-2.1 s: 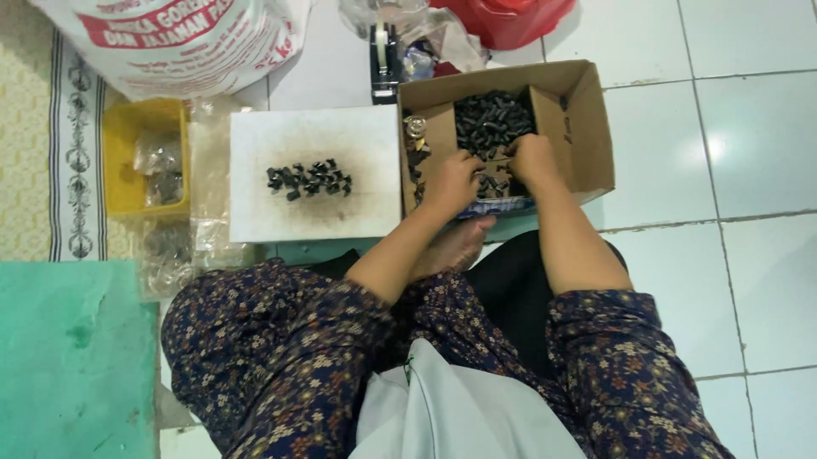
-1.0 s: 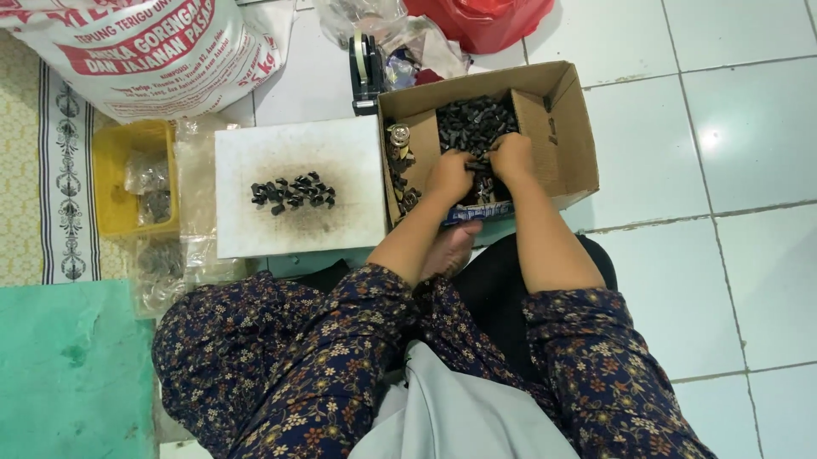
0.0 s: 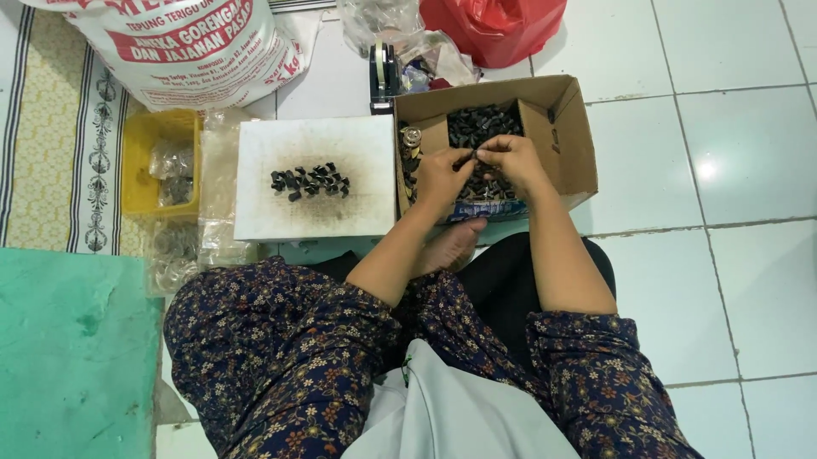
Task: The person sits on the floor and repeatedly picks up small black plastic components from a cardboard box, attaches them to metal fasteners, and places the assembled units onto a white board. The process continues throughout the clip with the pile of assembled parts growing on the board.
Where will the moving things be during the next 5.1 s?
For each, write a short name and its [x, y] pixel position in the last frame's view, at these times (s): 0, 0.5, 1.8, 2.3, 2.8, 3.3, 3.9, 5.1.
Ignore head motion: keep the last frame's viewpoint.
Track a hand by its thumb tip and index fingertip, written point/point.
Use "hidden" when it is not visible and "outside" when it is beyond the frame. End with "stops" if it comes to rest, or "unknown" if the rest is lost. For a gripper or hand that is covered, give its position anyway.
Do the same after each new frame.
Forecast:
small black plastic component: [470, 156] [451, 167] [390, 196] [394, 213] [398, 219] [396, 219] [345, 177] hidden
left hand: [472, 158]/[471, 149] [450, 166]/[448, 158] [389, 201]/[387, 195] [390, 214]/[389, 208] [390, 218]/[390, 213] [389, 217]/[389, 213] [328, 179]/[330, 168] [483, 168]/[486, 163]
right hand: [476, 152]/[479, 149] [476, 148]/[480, 146] [394, 193]/[390, 188] [399, 214]/[396, 204] [398, 220]/[401, 214] [395, 220]/[400, 212] [359, 169]/[356, 158] [492, 171]/[492, 163]

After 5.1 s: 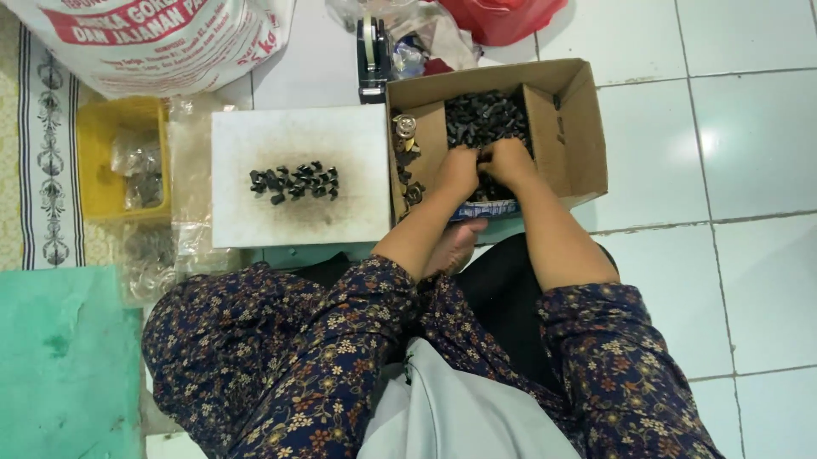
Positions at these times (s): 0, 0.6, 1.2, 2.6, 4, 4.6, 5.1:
small black plastic component: hidden [478, 140] [468, 158] [396, 173] [359, 230] [346, 212] [345, 185]
left hand: [472, 165]/[476, 158] [482, 141]/[478, 132] [473, 162]/[467, 153] [396, 180]/[395, 175] [355, 230]/[354, 220] [345, 215]/[345, 205] [343, 215]/[338, 203]
right hand: [482, 165]/[482, 156] [484, 142]/[481, 142] [473, 150]/[475, 143] [438, 157]/[437, 157] [360, 232]/[367, 225] [349, 221]/[353, 210] [353, 185]/[352, 177]

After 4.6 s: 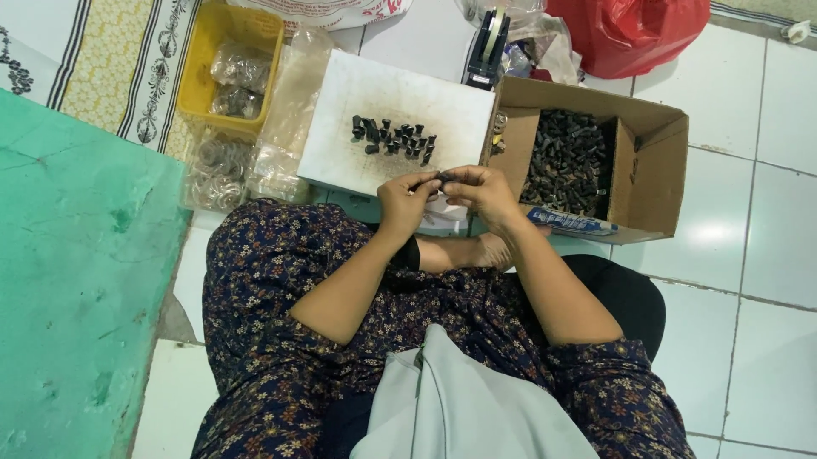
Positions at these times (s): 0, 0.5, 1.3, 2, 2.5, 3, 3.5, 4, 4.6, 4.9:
small black plastic component: [442, 179] [436, 155] stops
small black plastic component: hidden hidden hidden [579, 162] [591, 165] [486, 183] [447, 191] [456, 208] [409, 146] [387, 108]
left hand: [435, 181]/[438, 173] [434, 181]/[433, 168] [542, 174]/[544, 168] [565, 168]/[564, 158] [574, 162]/[577, 158] [485, 187]/[476, 175] [447, 193]/[437, 180] [449, 208]/[446, 196] [414, 158]/[409, 140] [374, 122]/[376, 87]
right hand: [440, 188]/[443, 179] [440, 158]/[442, 150] [574, 171]/[572, 159] [575, 161]/[575, 156] [589, 153]/[587, 149] [502, 170]/[505, 165] [451, 182]/[454, 175] [452, 210]/[454, 204] [413, 146]/[419, 146] [397, 107]/[396, 103]

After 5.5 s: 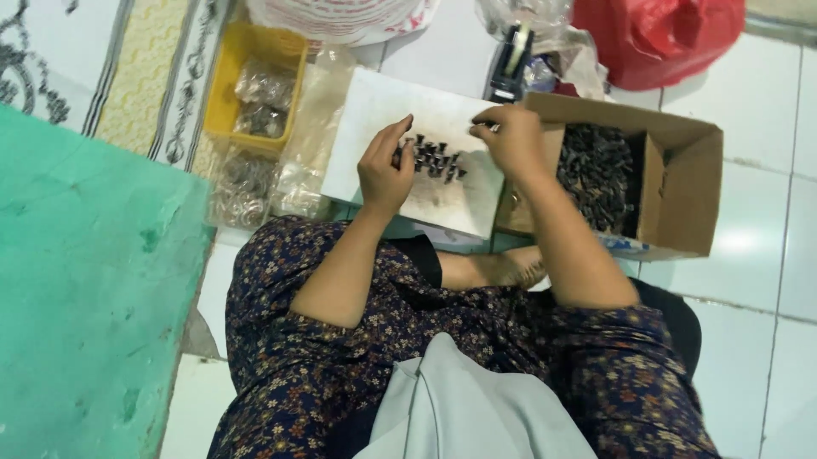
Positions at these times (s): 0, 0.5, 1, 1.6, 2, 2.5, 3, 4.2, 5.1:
small black plastic component: hidden hidden hidden [613, 187] [621, 178] [612, 185] [595, 188] [498, 221] [486, 235]
left hand: [406, 142]/[411, 118] [587, 196]/[597, 186] [583, 215]/[582, 198] [602, 191]/[602, 176] [615, 176]/[610, 162] [601, 186]/[601, 175] [594, 192]/[588, 179] [485, 216]/[484, 209] [483, 235]/[483, 228]
right hand: [472, 128]/[473, 120] [618, 191]/[620, 184] [608, 192]/[606, 197] [611, 188]/[610, 181] [607, 174]/[599, 172] [610, 175]/[613, 173] [636, 167]/[632, 169] [502, 222]/[496, 214] [485, 232]/[487, 224]

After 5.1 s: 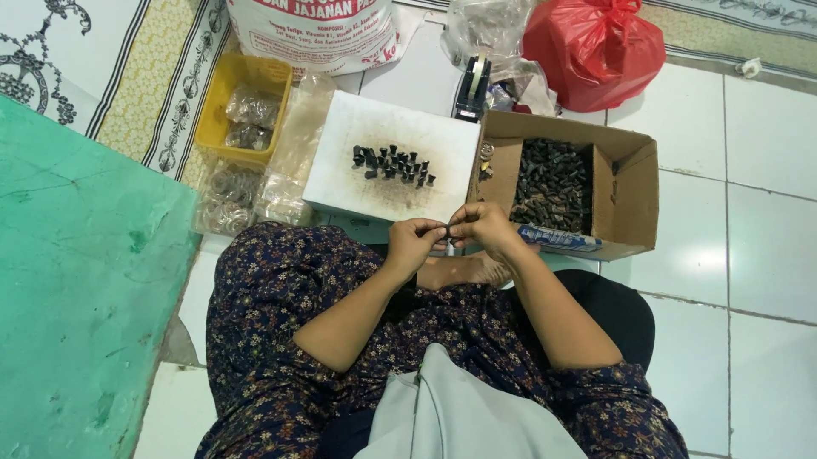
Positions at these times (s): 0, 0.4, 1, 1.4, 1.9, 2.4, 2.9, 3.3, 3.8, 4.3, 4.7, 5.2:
small black plastic component: [447, 231] [433, 192] [371, 118] [370, 133] [376, 140] hidden hidden hidden hidden hidden hidden hidden
small black plastic component: hidden hidden hidden hidden hidden hidden hidden [545, 198] [554, 180] [519, 185] [456, 202] [454, 205]
left hand: [446, 234]/[446, 228] [428, 192]/[426, 185] [370, 124]/[372, 123] [354, 124]/[358, 114] [368, 129]/[364, 118] [506, 177]/[516, 174] [530, 216]/[533, 199] [545, 205]/[544, 193] [554, 178]/[552, 173] [526, 181]/[515, 177] [457, 201]/[453, 200] [447, 202]/[449, 204]
right hand: [449, 232]/[450, 224] [437, 196]/[438, 189] [380, 129]/[384, 117] [380, 141]/[379, 137] [403, 130]/[401, 121] [560, 206]/[561, 200] [558, 200]/[559, 199] [549, 198]/[551, 191] [558, 181]/[560, 181] [576, 173]/[576, 173] [481, 195]/[489, 184] [467, 202]/[464, 192]

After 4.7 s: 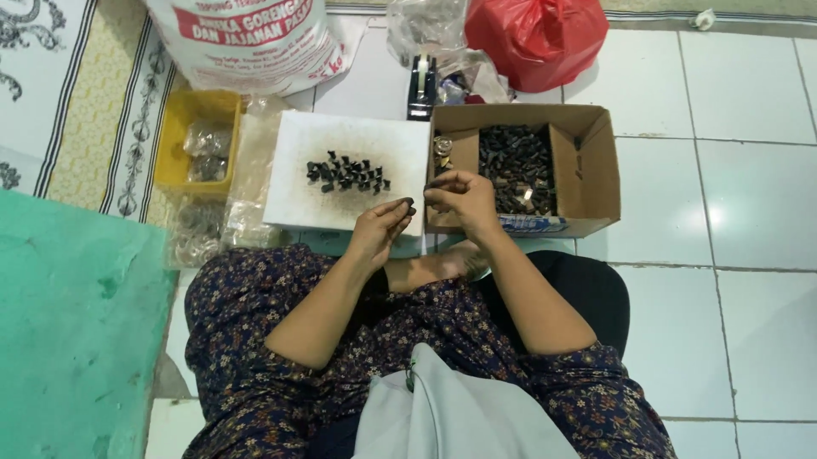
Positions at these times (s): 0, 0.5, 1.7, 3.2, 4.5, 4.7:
small black plastic component: [408, 204] [404, 208] [417, 221] [302, 143] hidden hidden
left hand: [407, 204]/[407, 202] [399, 206]/[403, 207] [413, 221]/[413, 215] [293, 146]/[285, 120] [503, 205]/[499, 197] [505, 201]/[500, 198]
right hand: [425, 195]/[432, 182] [413, 203]/[407, 194] [418, 219]/[422, 213] [312, 146]/[309, 145] [527, 186]/[529, 182] [531, 187]/[530, 188]

